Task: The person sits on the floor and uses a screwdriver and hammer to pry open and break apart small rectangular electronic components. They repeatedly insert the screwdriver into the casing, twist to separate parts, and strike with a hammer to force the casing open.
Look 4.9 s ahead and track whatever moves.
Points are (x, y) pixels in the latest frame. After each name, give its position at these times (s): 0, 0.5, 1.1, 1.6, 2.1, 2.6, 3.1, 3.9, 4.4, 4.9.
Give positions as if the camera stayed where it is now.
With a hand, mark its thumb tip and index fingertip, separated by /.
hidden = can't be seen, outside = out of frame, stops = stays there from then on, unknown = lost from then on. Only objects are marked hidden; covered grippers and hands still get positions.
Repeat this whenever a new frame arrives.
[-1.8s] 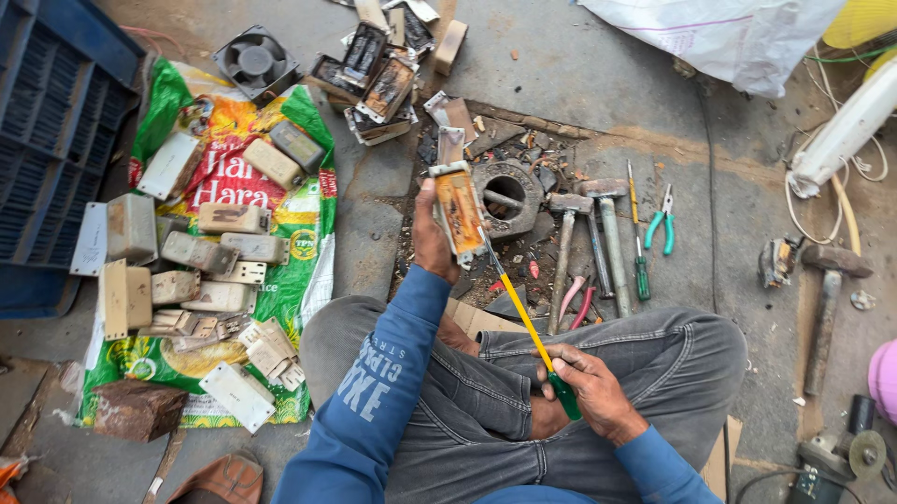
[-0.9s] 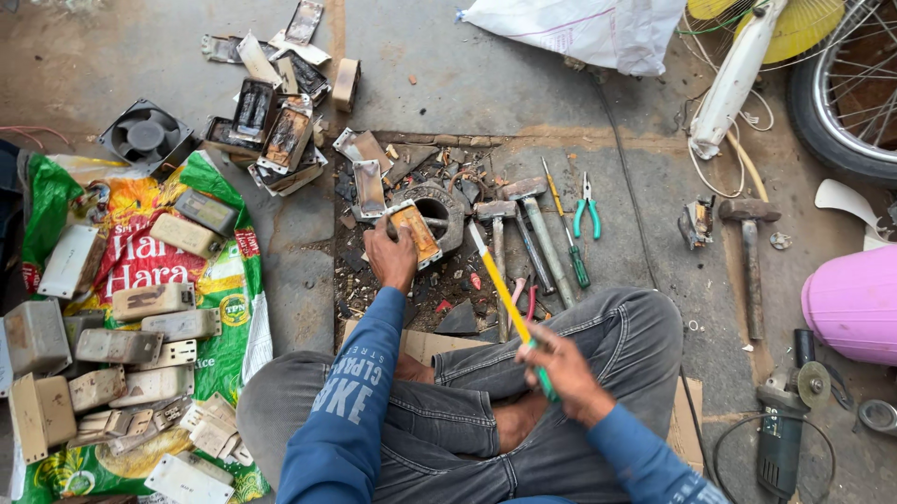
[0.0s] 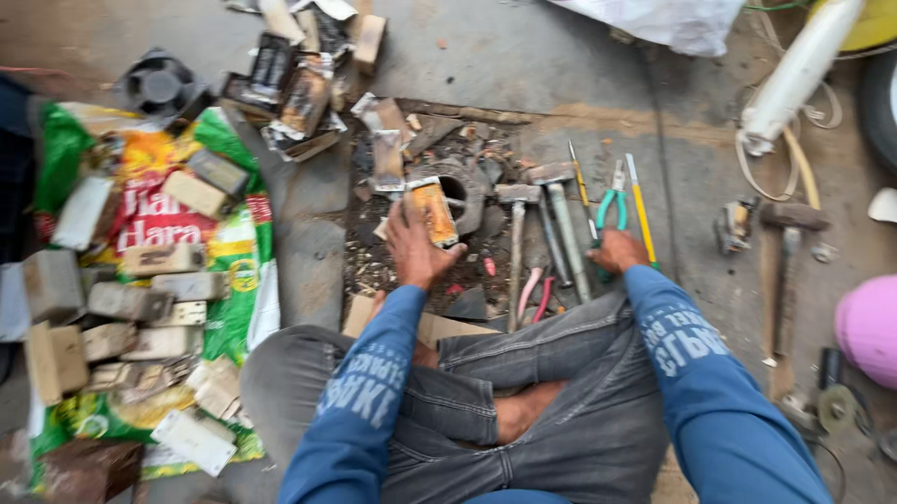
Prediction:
open rectangular component with orange interior: (433, 213) (441, 219) (449, 215) (452, 211) (452, 209) (455, 209) (450, 211) (445, 206) stops
worn screwdriver with dark green handle: (589, 214) (422, 397) (299, 471) (273, 486) outside (221, 478) (211, 453) (380, 364) (334, 414) (409, 358)
left hand: (461, 252)/(400, 199) (464, 253)/(409, 187) (472, 251)/(420, 188) (475, 234)/(417, 182) (475, 240)/(417, 182) (477, 247)/(420, 183) (472, 247)/(414, 186) (471, 242)/(411, 184) (464, 246)/(409, 183) (461, 244)/(407, 184)
right hand: (580, 255)/(601, 243) (560, 338)/(556, 295) (555, 357)/(533, 316) (542, 359)/(525, 321) (564, 342)/(535, 299) (566, 331)/(536, 289) (551, 323)/(526, 283) (511, 322)/(508, 286) (503, 317)/(496, 279) (492, 328)/(491, 290)

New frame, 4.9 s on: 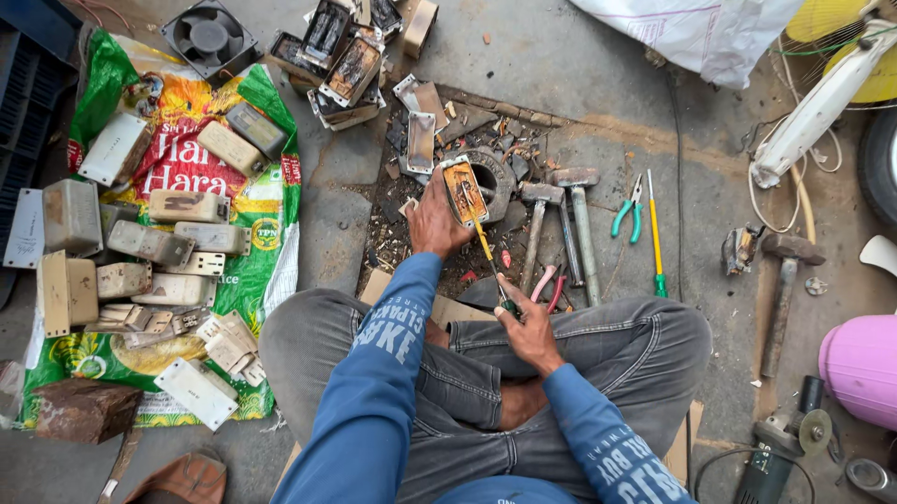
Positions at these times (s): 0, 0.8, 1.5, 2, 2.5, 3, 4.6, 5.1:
open rectangular component with orange interior: (464, 192) (461, 190) (464, 198) (463, 194) (449, 176) (458, 186) (453, 157) (437, 164)
worn screwdriver with dark green handle: (496, 273) (498, 260) (530, 262) (513, 267) (541, 268) (541, 267) hidden (542, 253)
left hand: (477, 229)/(434, 164) (478, 222)/(433, 158) (477, 233)/(431, 163) (479, 226)/(433, 159) (439, 197)/(451, 148) (461, 209)/(434, 185) (461, 175)/(427, 145) (430, 156)/(421, 152)
right hand: (499, 310)/(502, 274) (512, 297)/(507, 271) (547, 307)/(547, 277) (540, 307)/(531, 271) (554, 314)/(554, 288) (553, 315)/(553, 292) unknown

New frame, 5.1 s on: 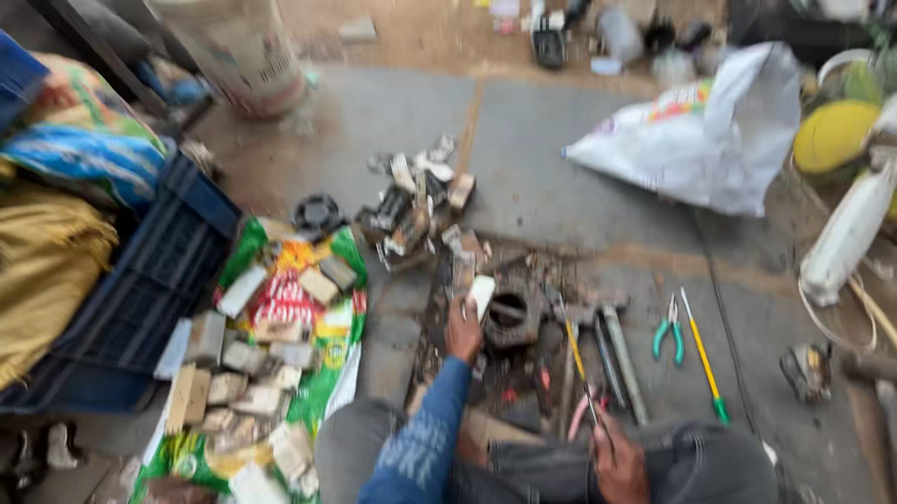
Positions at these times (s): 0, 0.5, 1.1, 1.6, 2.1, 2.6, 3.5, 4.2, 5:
open rectangular component with orange interior: (479, 297) (484, 307) (491, 321) (496, 321) (497, 320) (495, 316) (500, 317) stops
worn screwdriver with dark green handle: (584, 378) (582, 382) (539, 377) (547, 376) (563, 385) (558, 406) (546, 359) (547, 360) (542, 376)
left hand: (472, 291)/(466, 288) (485, 306)/(471, 320) (490, 326)/(476, 341) (488, 327)/(465, 308) (504, 340)/(473, 300) (507, 317)/(466, 290) (494, 307)/(466, 286) (503, 310)/(477, 300) (500, 309)/(475, 301)
right hand: (600, 421)/(597, 399) (598, 435)/(596, 412) (556, 420)/(553, 393) (571, 426)/(559, 390) (592, 426)/(580, 396) (572, 430)/(570, 406) (578, 406)/(578, 383) (566, 396)/(560, 362) (558, 441)/(550, 396)

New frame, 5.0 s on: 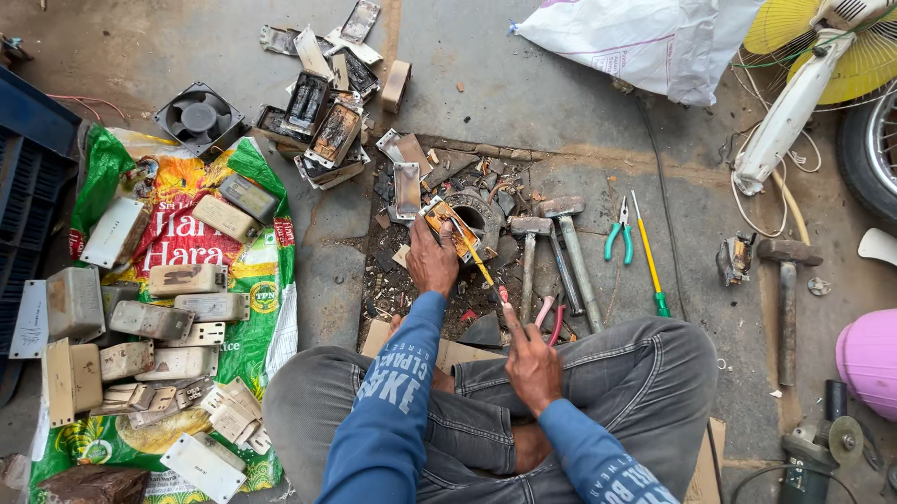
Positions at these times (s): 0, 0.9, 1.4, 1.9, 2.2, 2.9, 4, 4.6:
worn screwdriver with dark green handle: (495, 290) (519, 299) (523, 295) (535, 287) (529, 290) (525, 282) (525, 287) (562, 301)
left hand: (447, 223)/(416, 215) (446, 221)/(411, 214) (449, 223)/(415, 215) (448, 224)/(415, 214) (449, 224)/(415, 215) (448, 226)/(414, 217) (444, 220)/(421, 204) (442, 230)/(447, 206)
right hand: (513, 350)/(505, 308) (547, 350)/(537, 316) (555, 346)/(544, 311) (571, 334)/(552, 295) (560, 332)/(548, 299) (558, 324)/(546, 296) (564, 326)/(546, 291) (581, 343)/(585, 323)

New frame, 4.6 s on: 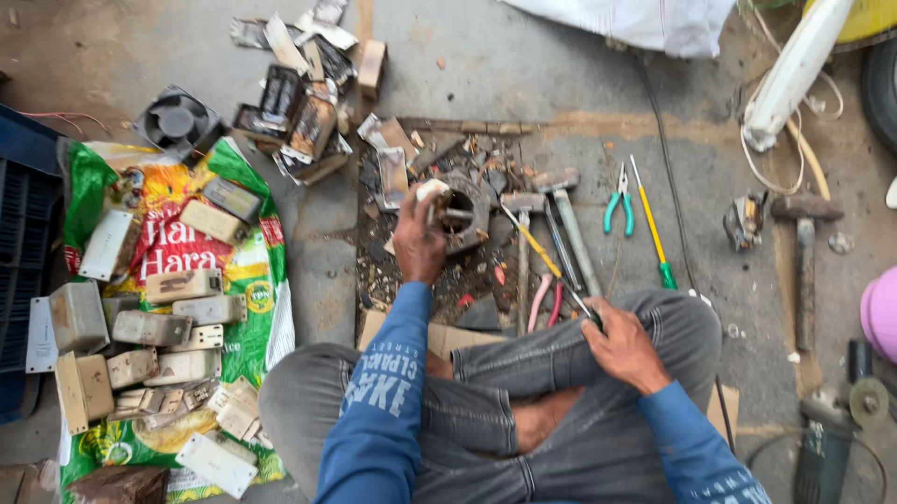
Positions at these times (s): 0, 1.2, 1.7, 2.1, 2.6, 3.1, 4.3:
open rectangular component with orange interior: (430, 199) (441, 223) stops
worn screwdriver with dark green handle: (561, 277) (515, 243) (539, 239) (537, 235) (543, 260) (547, 254) (557, 247)
left hand: (432, 214)/(434, 189) (426, 199)/(405, 194) (429, 199)/(412, 192) (430, 200)/(414, 193) (430, 207)/(419, 203) stops
right hand: (582, 319)/(586, 298) (489, 225)/(485, 210) (491, 229)/(465, 205) (477, 232)/(453, 207) (481, 248)/(457, 217) (488, 245)/(459, 213) (485, 240)/(458, 224)

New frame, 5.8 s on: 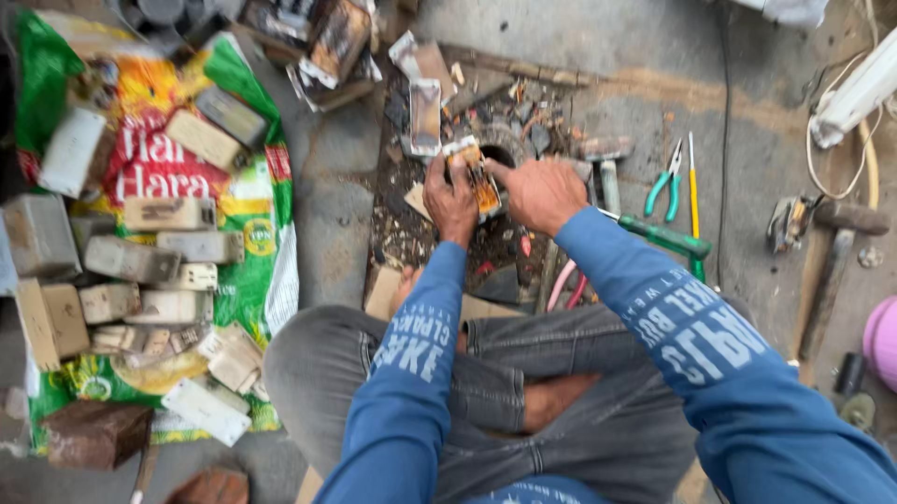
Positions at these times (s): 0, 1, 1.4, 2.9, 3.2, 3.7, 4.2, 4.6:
worn screwdriver with dark green handle: (591, 209) (576, 233) (580, 240) (583, 242) (551, 260) (571, 240) (586, 252) (578, 274)
left hand: (459, 156)/(451, 152) (448, 152)/(449, 152) (449, 150)/(453, 152) (447, 152)/(450, 153) (447, 154)/(449, 155) (446, 152)/(448, 154) stops
right hand: (518, 201)/(491, 172) (508, 213)/(476, 175) (516, 214)/(486, 177) (515, 219)/(484, 180) (509, 223)/(482, 191) (507, 219)/(481, 182) (521, 221)/(488, 182) (509, 241)/(482, 211)

